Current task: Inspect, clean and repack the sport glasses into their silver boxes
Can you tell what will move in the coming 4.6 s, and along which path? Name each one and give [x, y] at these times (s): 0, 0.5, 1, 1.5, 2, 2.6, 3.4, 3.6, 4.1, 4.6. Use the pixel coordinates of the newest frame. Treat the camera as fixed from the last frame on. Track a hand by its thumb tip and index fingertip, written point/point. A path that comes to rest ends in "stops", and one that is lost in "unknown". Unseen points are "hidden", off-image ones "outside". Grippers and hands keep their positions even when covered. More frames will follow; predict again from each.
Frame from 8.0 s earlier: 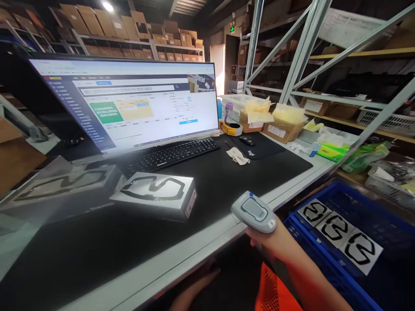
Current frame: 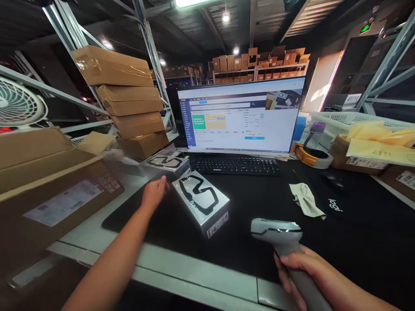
gray barcode scanner: [279, 236] [280, 240] [281, 243] [283, 248] [369, 232] [338, 200] [304, 224] [304, 243] [281, 252] [282, 254]
right hand: [279, 255]/[280, 267] [282, 259]/[281, 268] [279, 262]/[279, 273] [279, 275]/[282, 287] [343, 260]/[332, 255] [347, 203]/[343, 198] [309, 228]/[295, 218] [309, 245]/[292, 235] [304, 253]/[275, 230] [298, 253]/[274, 234]

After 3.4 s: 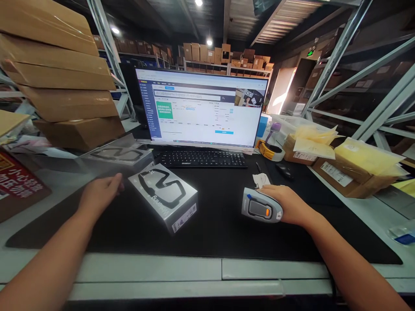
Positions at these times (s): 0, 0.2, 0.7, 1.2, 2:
gray barcode scanner: [261, 206] [260, 222] [244, 233] [244, 234] [242, 236]
right hand: [265, 209]/[255, 203] [264, 223]/[252, 217] [261, 230]/[239, 215] [256, 231]/[238, 219] [258, 236]/[246, 237]

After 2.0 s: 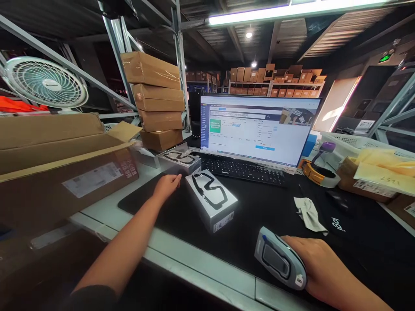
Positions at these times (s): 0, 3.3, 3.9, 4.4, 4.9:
silver sport glasses box: [180, 161] [158, 197] [166, 195] stops
black computer mouse: [338, 202] [338, 202] [338, 202] [332, 194] [334, 198]
left hand: [184, 175]/[178, 185] [138, 201]/[169, 178] [151, 169]/[159, 155] [162, 164]/[161, 169] [166, 169]/[166, 173]

